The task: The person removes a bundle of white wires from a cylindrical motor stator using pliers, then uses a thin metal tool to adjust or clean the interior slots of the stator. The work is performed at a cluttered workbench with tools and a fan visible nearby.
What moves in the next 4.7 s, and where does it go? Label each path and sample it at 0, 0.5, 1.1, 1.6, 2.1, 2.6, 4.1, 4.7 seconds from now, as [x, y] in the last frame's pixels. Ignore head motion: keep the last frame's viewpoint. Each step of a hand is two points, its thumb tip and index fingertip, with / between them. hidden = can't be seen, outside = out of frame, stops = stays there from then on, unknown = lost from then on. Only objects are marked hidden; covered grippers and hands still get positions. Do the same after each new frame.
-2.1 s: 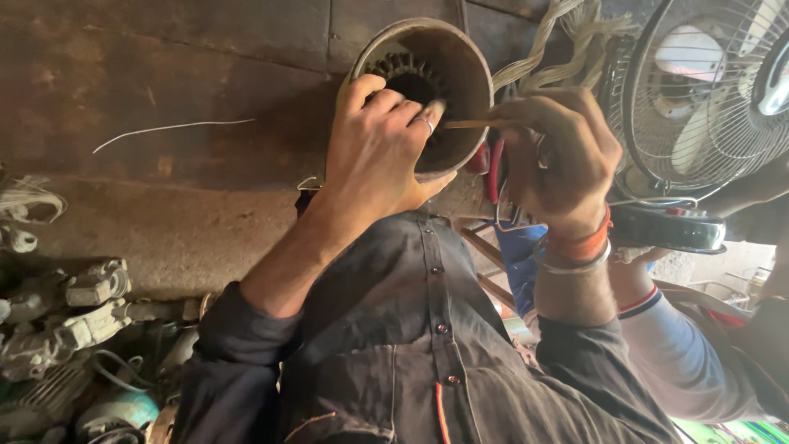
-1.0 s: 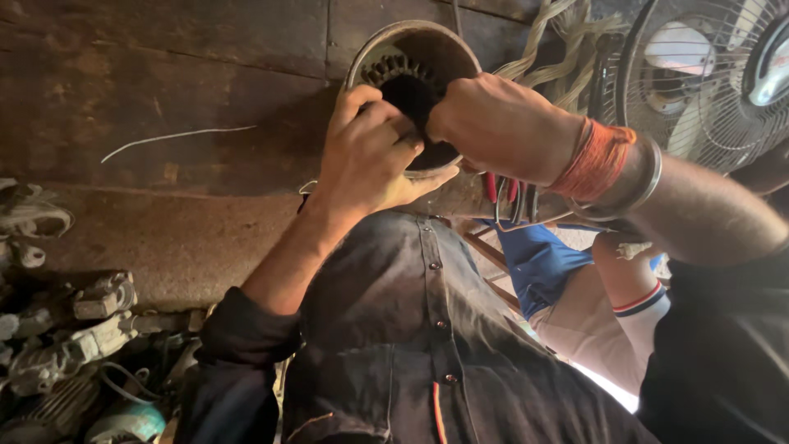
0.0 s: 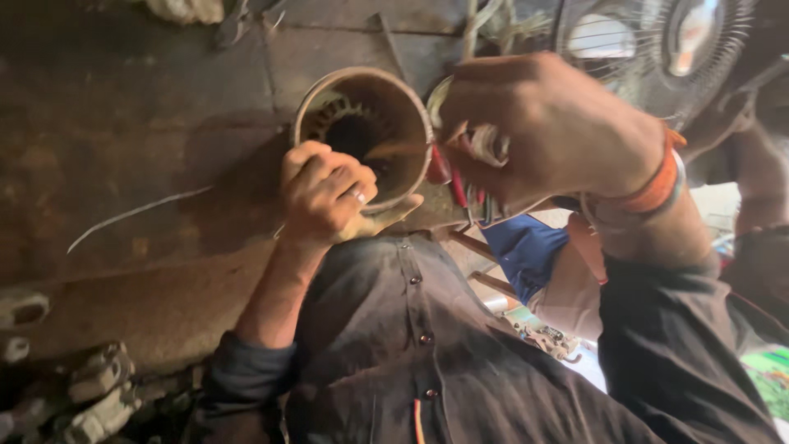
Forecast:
cylindrical motor stator: [362, 139] [351, 136] [345, 119] [357, 121] [346, 119] [345, 104] [348, 92] [350, 101]
thin brown stick tool: [413, 148] [423, 145] [394, 142] [383, 151] [374, 142] [364, 132] [378, 126] [387, 139]
left hand: [414, 190]/[365, 193] [403, 190]/[349, 199] [368, 197]/[340, 158] [387, 186]/[372, 141] [388, 189]/[366, 154] [389, 169]/[357, 104] [374, 156]/[335, 117] [357, 151]/[347, 148]
right hand: [457, 154]/[452, 146] [441, 128]/[449, 121] [425, 135]/[432, 124] [402, 160]/[401, 147] [390, 186]/[386, 157] [386, 146]/[372, 133] [390, 147]/[390, 121] [380, 144]/[367, 123]

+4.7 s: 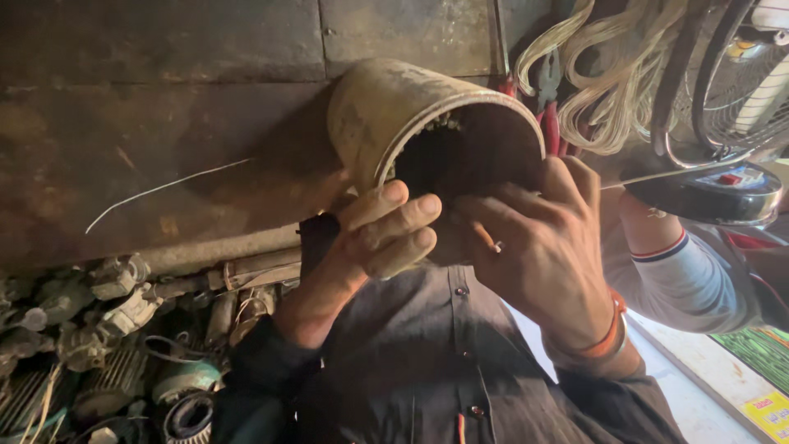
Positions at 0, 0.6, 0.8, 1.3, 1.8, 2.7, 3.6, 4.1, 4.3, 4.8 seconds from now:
cylindrical motor stator: [438, 150] [450, 197] [446, 195] [448, 192] [447, 184] [440, 184] [435, 188] [443, 190] [444, 181] [450, 193]
thin brown stick tool: [482, 234] [498, 245] [492, 253] [487, 253] [493, 259] [504, 270] [493, 236] [487, 240] [488, 250] [498, 265]
left hand: [432, 209]/[430, 237] [497, 269]/[474, 217] [498, 257]/[471, 207] [496, 256]/[468, 206] [489, 252]/[468, 213] [487, 240]/[474, 204] [421, 248]/[413, 249] [487, 267]/[476, 206] [481, 260]/[475, 209] [477, 258]/[490, 202]
right hand: [470, 230]/[460, 207] [542, 260]/[545, 264] [531, 251]/[547, 266] [525, 257]/[539, 265] [502, 259]/[516, 272] [502, 272]/[498, 253] [533, 249]/[549, 249] [527, 245]/[540, 260] [526, 252]/[534, 271] [481, 277]/[482, 282]

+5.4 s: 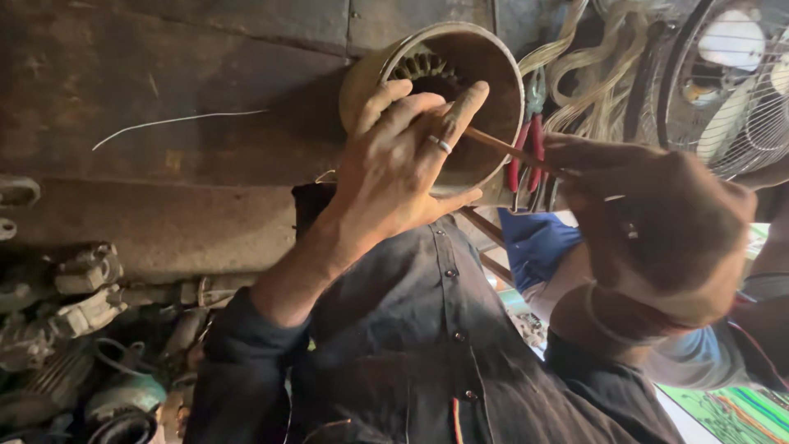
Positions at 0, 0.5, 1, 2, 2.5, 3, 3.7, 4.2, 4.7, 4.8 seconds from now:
thin brown stick tool: [508, 149] [494, 149] [485, 150] [558, 124] [481, 142] [486, 151] [495, 154] [502, 156] [495, 150] [491, 155]
left hand: [474, 189]/[479, 88] [476, 191]/[480, 110] [474, 194]/[472, 132] [484, 175]/[461, 178] [451, 181]/[442, 173] [470, 191]/[464, 130] [476, 193]/[464, 101] [481, 180]/[461, 106] [486, 173]/[461, 131] [483, 177]/[464, 136]
right hand: [546, 167]/[553, 153] [521, 147]/[542, 145] [505, 161]/[519, 158] [595, 119]/[593, 125] [505, 136]/[522, 127] [503, 147]/[516, 147] [475, 163]/[468, 158] [539, 151]/[560, 142] [511, 156]/[529, 151] [504, 157]/[525, 154]

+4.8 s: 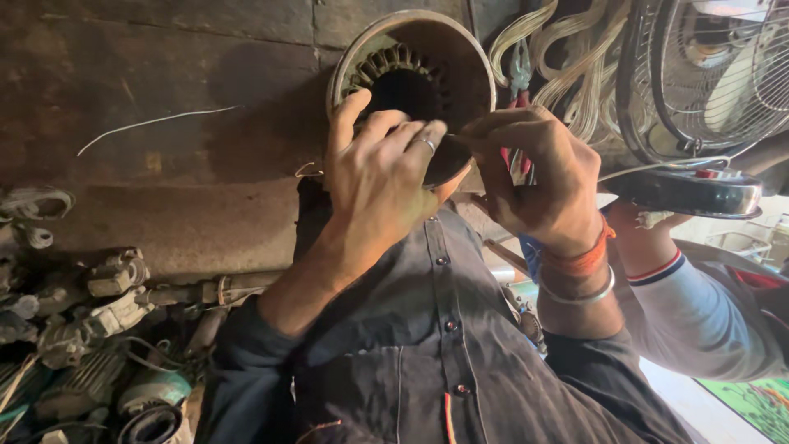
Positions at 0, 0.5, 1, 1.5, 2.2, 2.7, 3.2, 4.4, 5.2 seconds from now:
thin brown stick tool: [460, 138] [465, 141] [470, 143] [464, 127] [464, 127] [463, 127] [460, 127] [489, 115] [474, 121]
left hand: [462, 163]/[438, 121] [459, 177]/[441, 98] [464, 169]/[425, 67] [470, 153]/[441, 104] [456, 170]/[446, 117] [469, 170]/[446, 84] [465, 171]/[447, 98] [477, 154]/[449, 79] [479, 164]/[467, 110]
right hand: [475, 139]/[493, 134] [451, 161]/[450, 147] [458, 150]/[455, 147] [485, 131]/[498, 124] [471, 144]/[472, 135] [485, 120]/[503, 125] [477, 122]/[498, 121] [505, 114]/[522, 109] [477, 121]/[499, 117]

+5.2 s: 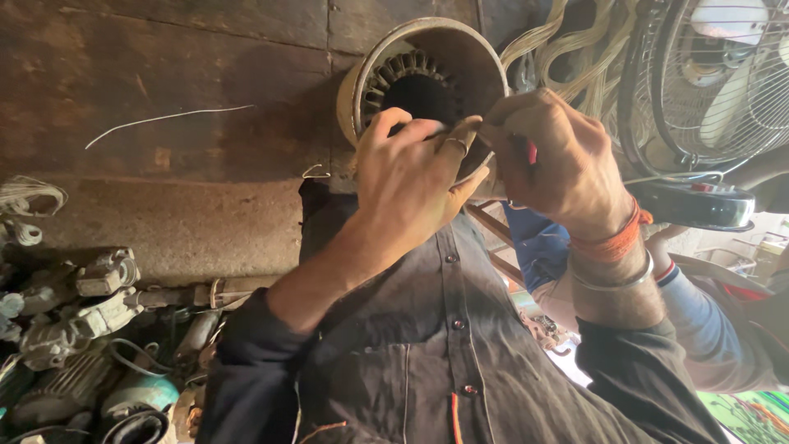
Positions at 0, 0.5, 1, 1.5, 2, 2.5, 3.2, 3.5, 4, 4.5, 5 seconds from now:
cylindrical motor stator: [427, 101] [428, 95] [431, 99] [428, 93] [432, 98] [437, 122] [447, 114] stops
thin brown stick tool: [486, 121] [477, 124] [502, 115] [495, 109] [497, 112] [500, 114] [521, 112] [527, 111] [537, 108] [540, 116] [516, 123]
left hand: [485, 167]/[475, 113] [483, 153]/[448, 69] [490, 156]/[462, 76] [487, 164]/[472, 98] [497, 182]/[465, 109] [470, 98]/[492, 52] [492, 114]/[548, 60] [496, 81]/[544, 49] [510, 91]/[535, 63] [487, 69]/[531, 56] [503, 79]/[531, 54]
right hand: [486, 123]/[509, 119] [500, 131]/[524, 129] [519, 106]/[551, 115] [507, 101]/[537, 114] [486, 102]/[512, 110] [532, 102]/[561, 115] [511, 113]/[533, 113] [549, 108]/[569, 103] [573, 118]/[595, 123] [555, 108]/[580, 121] [534, 119]/[558, 133]

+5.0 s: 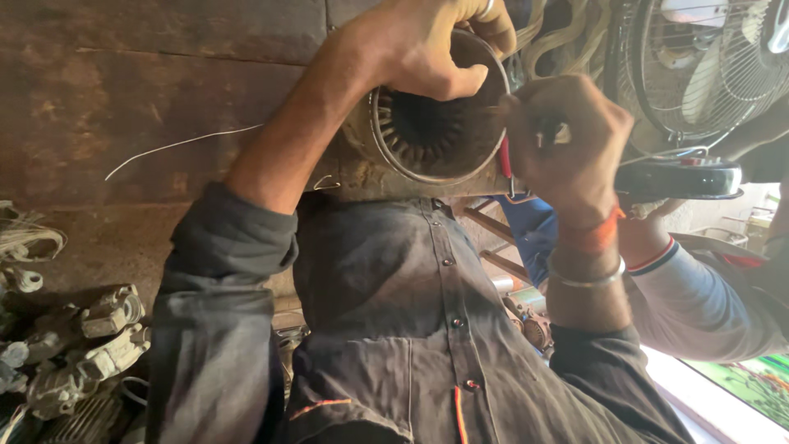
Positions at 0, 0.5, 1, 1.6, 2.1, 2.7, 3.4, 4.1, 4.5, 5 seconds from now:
thin brown stick tool: [496, 110] [507, 106] [507, 100] [508, 93] [505, 90] [504, 81] [501, 84] [484, 84] [487, 84] hidden
left hand: [479, 71]/[502, 46] [473, 62]/[499, 42] [475, 64]/[499, 46] [479, 97]/[511, 61] [464, 101]/[504, 58] [471, 66]/[505, 47] [471, 60]/[501, 37] [464, 60]/[500, 35] [464, 64]/[503, 33] [470, 69]/[499, 37]
right hand: [512, 104]/[536, 113] [543, 86]/[548, 106] [496, 107]/[520, 113] [532, 77]/[545, 88] [531, 65]/[562, 77] [529, 67]/[553, 77] [526, 67]/[551, 81] [522, 71]/[522, 79] [488, 87]/[512, 80] [476, 95]/[486, 89]

